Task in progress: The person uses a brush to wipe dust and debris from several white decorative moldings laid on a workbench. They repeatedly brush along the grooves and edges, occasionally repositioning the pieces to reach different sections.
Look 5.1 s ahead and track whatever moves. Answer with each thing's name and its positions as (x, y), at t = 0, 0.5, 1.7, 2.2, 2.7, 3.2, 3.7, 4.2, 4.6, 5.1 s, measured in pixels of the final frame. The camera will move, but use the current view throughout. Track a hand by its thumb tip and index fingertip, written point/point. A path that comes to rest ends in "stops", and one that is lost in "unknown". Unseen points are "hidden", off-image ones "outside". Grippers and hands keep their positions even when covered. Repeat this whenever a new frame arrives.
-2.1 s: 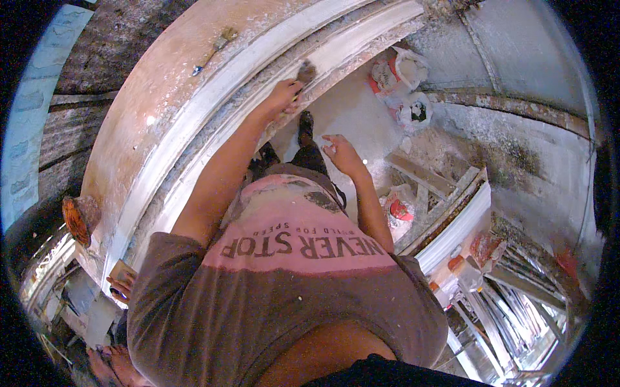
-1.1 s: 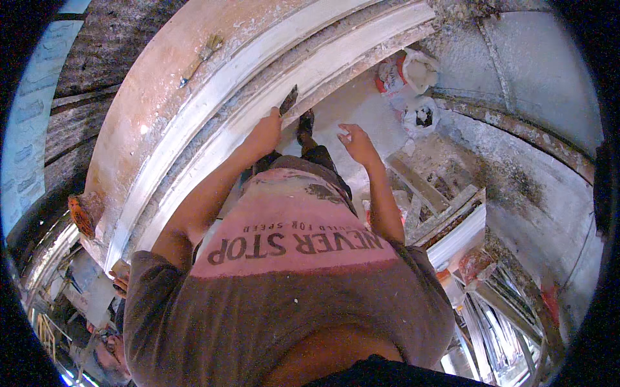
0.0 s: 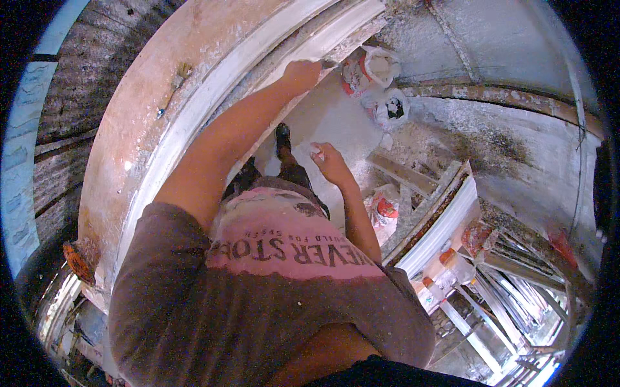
metal scraper with black and yellow handle: (325, 65) (255, 121) (219, 137) (269, 79) (280, 67) (269, 78) (337, 22) (249, 97) (281, 81) (192, 178)
left hand: (313, 74)/(315, 69) (248, 135)/(252, 119) (218, 151)/(220, 134) (262, 92)/(259, 88) (270, 73)/(270, 71) (263, 86)/(266, 78) (334, 32)/(335, 27) (194, 142)/(181, 137) (159, 221)/(152, 227) (172, 232)/(166, 244)
right hand: (314, 155)/(315, 145) (299, 168)/(301, 158) (274, 166)/(273, 152) (285, 161)/(286, 150) (314, 164)/(315, 155) (329, 135)/(330, 127) (338, 107)/(335, 101) (262, 109)/(258, 99) (298, 79)/(285, 75) (206, 171)/(197, 168)

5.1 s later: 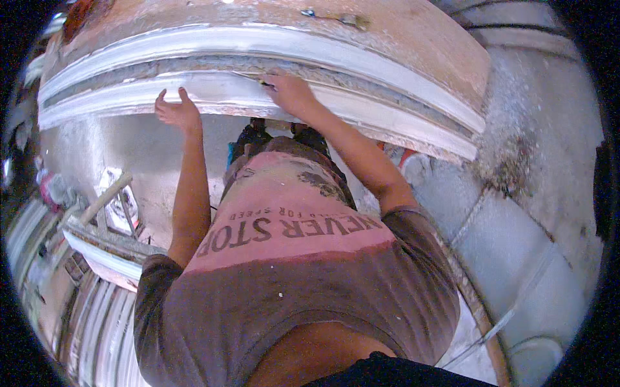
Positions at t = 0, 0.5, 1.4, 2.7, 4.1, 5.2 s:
metal scraper with black and yellow handle: (258, 80) (290, 87) (209, 70) (162, 78) (139, 84) (114, 87)
left hand: (182, 90)/(164, 92) (205, 104)/(188, 103) (183, 106)/(169, 105) (143, 109)/(134, 111) (116, 110)/(109, 112) (111, 106)/(106, 104)
right hand: (275, 91)/(271, 79) (321, 94)/(301, 85) (237, 80)/(226, 73) (177, 80)/(179, 73) (139, 86)/(143, 78) (115, 90)/(122, 86)

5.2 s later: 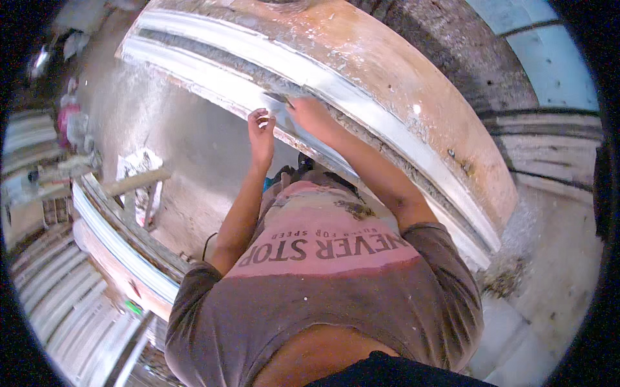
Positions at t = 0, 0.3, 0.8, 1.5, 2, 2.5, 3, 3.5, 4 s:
metal scraper with black and yellow handle: (282, 99) (362, 141) (317, 108) (353, 137) (380, 154) (436, 195) (335, 149) (387, 182) (423, 209)
left hand: (271, 116)/(263, 108) (277, 109)/(271, 102) (290, 101)/(285, 100) (342, 143)/(346, 138) (372, 159)/(374, 153) (427, 197)/(428, 188) (324, 153)/(327, 147) (375, 188)/(378, 180) (414, 211)/(414, 203)
right hand: (285, 104)/(290, 104) (361, 151)/(363, 161) (319, 122)/(323, 122) (421, 212)/(423, 206) (404, 234)/(406, 228) (399, 273)/(399, 269) (383, 244)/(381, 240) (395, 214)/(392, 199) (412, 236)/(415, 224)

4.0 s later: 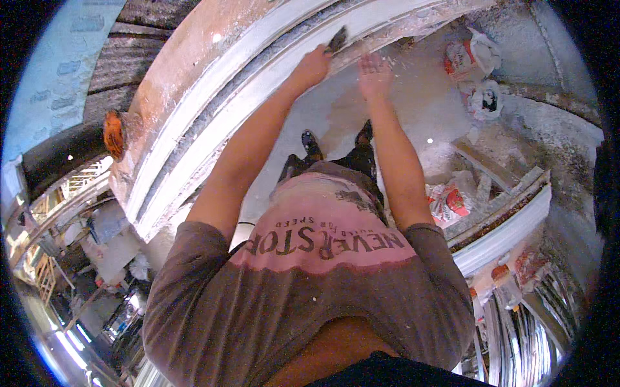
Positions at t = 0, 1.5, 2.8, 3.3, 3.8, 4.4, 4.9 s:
metal scraper with black and yellow handle: (334, 44) (448, 10) outside outside outside (279, 12) (256, 29)
left hand: (329, 57)/(324, 54) (441, 20)/(441, 13) (346, 23)/(327, 11) (334, 31)/(320, 25) (293, 84)/(276, 85) (220, 98)/(209, 106) (222, 96)/(213, 105)
right hand: (389, 64)/(375, 55) (467, 97)/(457, 95) outside outside outside (299, 2)/(292, 2) (268, 18)/(262, 21)

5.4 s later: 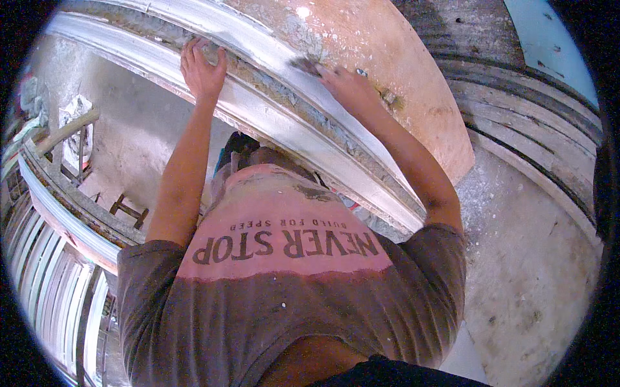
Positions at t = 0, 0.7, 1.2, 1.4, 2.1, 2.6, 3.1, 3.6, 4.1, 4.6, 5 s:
metal scraper with black and yellow handle: (311, 68) (339, 95) (320, 62) (295, 50) (270, 35) (222, 9) outside outside hidden hidden hidden
left hand: (220, 49)/(207, 42) (218, 52)/(209, 45) (214, 52)/(207, 44) (217, 52)/(209, 44) (126, 23)/(113, 22) (132, 16)/(116, 18) (134, 16)/(121, 12) (107, 7)/outside (106, 8)/outside unknown
right hand: (323, 83)/(324, 71) (342, 104)/(342, 93) (328, 78)/(326, 83) (304, 61)/(302, 65) (277, 43)/(276, 33) (229, 15)/(231, 5) outside outside unknown

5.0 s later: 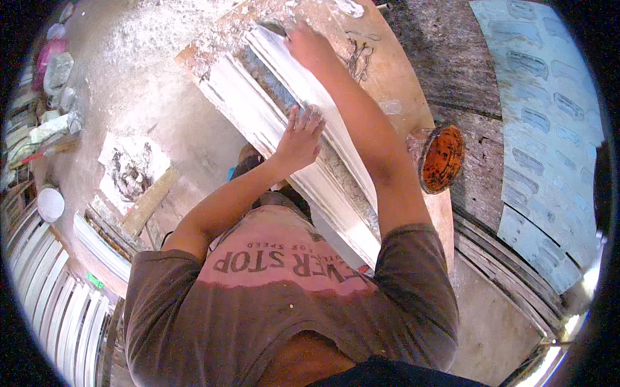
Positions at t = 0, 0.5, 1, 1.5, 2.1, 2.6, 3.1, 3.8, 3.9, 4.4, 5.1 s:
metal scraper with black and yellow handle: (280, 30) (302, 45) (366, 140) (309, 43) (375, 156) (384, 171) (393, 175) (380, 179) (386, 186) (397, 192) (413, 230)
left hand: (319, 147)/(323, 120) (314, 150)/(320, 123) (275, 91)/(278, 79) (309, 54)/(309, 58) (365, 151)/(369, 145) (375, 166)/(374, 158) (386, 175)/(387, 168) (373, 172)/(379, 171) (378, 180)/(383, 179) (392, 195)/(384, 190) (409, 230)/(401, 223)
right hand: (290, 44)/(296, 39) (301, 58)/(304, 54) (366, 145)/(361, 150) (310, 96)/(323, 82) (337, 234)/(340, 231) (321, 248)/(322, 244) (303, 267)/(304, 265) (330, 265)/(330, 262) (340, 268)/(340, 264) (349, 264)/(348, 260) (351, 275)/(352, 271)

